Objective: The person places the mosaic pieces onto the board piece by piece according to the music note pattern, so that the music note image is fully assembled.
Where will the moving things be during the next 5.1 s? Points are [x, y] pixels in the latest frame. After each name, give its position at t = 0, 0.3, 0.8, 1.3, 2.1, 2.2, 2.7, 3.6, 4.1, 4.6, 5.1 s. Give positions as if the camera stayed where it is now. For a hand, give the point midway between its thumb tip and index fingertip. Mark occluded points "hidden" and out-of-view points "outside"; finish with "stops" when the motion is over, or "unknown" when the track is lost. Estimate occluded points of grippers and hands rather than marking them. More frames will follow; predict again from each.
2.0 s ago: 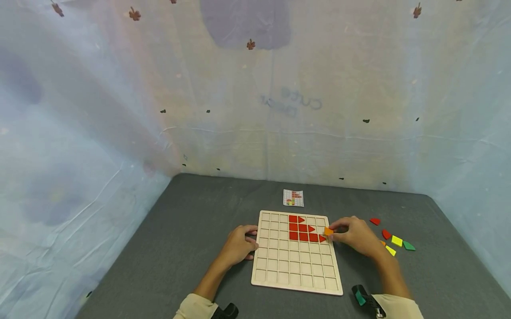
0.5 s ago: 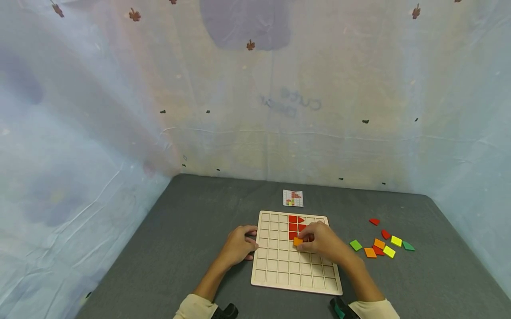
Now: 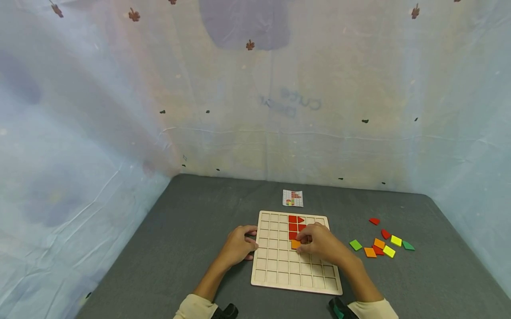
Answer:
light green square tile: [356, 245] [356, 245] [356, 245] [356, 245] [356, 245] [356, 245] [356, 245] [353, 242] [351, 240] [341, 236] [326, 237]
right hand: [294, 248] [295, 248] [293, 249] [303, 241] [339, 226] [342, 226] [349, 238] [353, 245] [350, 242] [339, 241] [325, 242]

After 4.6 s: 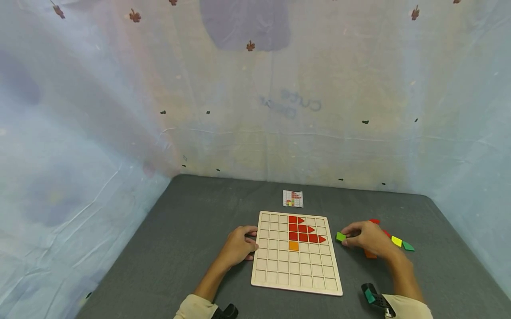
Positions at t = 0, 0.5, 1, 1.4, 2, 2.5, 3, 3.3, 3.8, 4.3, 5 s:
light green square tile: [341, 237] [327, 237] [313, 240] [304, 245] [296, 252] [294, 255] stops
right hand: [339, 241] [325, 242] [311, 245] [302, 249] [294, 255] [294, 258] [295, 257] [299, 250] [314, 239] [336, 242] [360, 252]

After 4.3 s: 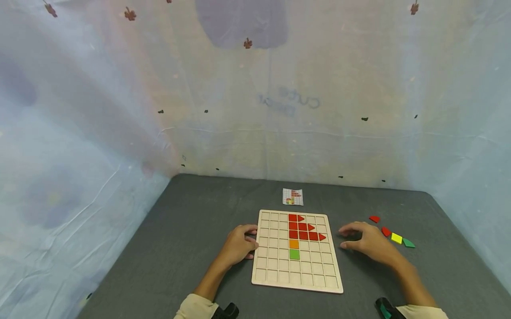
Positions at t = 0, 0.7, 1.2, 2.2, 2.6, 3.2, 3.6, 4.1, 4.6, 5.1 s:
orange square tile: [370, 251] [370, 251] [370, 251] [354, 249] [338, 249] [317, 247] [308, 251] [300, 258] [297, 264] [295, 265]
right hand: [336, 240] [360, 250] [368, 252] [351, 252] [334, 252] [314, 251] [305, 254] [298, 262] [293, 268] [292, 269]

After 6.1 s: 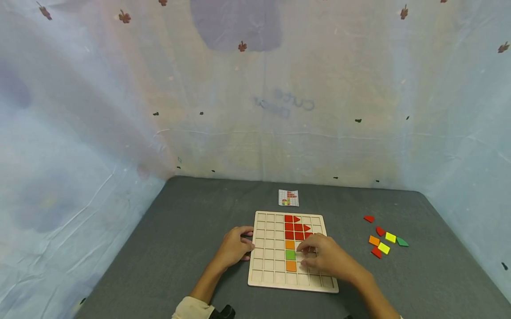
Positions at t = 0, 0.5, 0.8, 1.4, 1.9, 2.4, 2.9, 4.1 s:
red quarter-circle tile: [376, 253] [376, 253] [376, 253] [376, 253] [376, 253] [374, 252] [369, 250] [343, 248]
right hand: [296, 260] [319, 244] [335, 238] [359, 241] [371, 248] [372, 251] [369, 252] [341, 251]

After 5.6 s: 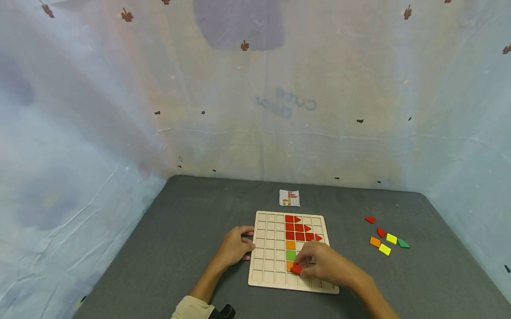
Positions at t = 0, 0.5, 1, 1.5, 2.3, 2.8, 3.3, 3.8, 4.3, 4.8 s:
red quarter-circle tile: [296, 269] [292, 277] stops
right hand: [294, 272] [290, 278] [290, 279] [288, 278] [305, 257] [336, 239] [357, 237] [372, 240] [382, 244] [384, 250]

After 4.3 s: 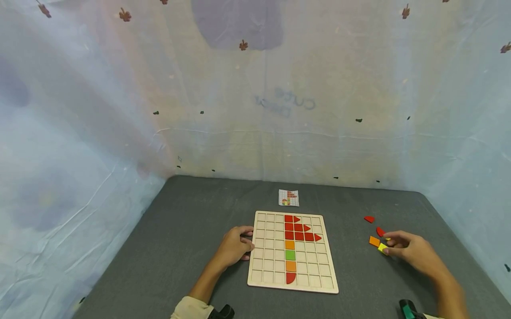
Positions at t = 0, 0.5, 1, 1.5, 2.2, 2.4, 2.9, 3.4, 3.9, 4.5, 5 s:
yellow square tile: [383, 248] [384, 249] [384, 249] [380, 244] [341, 242] [332, 243] [309, 250] [291, 261] [283, 271] [281, 276] [280, 277]
right hand: [381, 244] [383, 250] [383, 252] [378, 247] [340, 247] [329, 248] [307, 254] [291, 264] [281, 274] [279, 279] [277, 280]

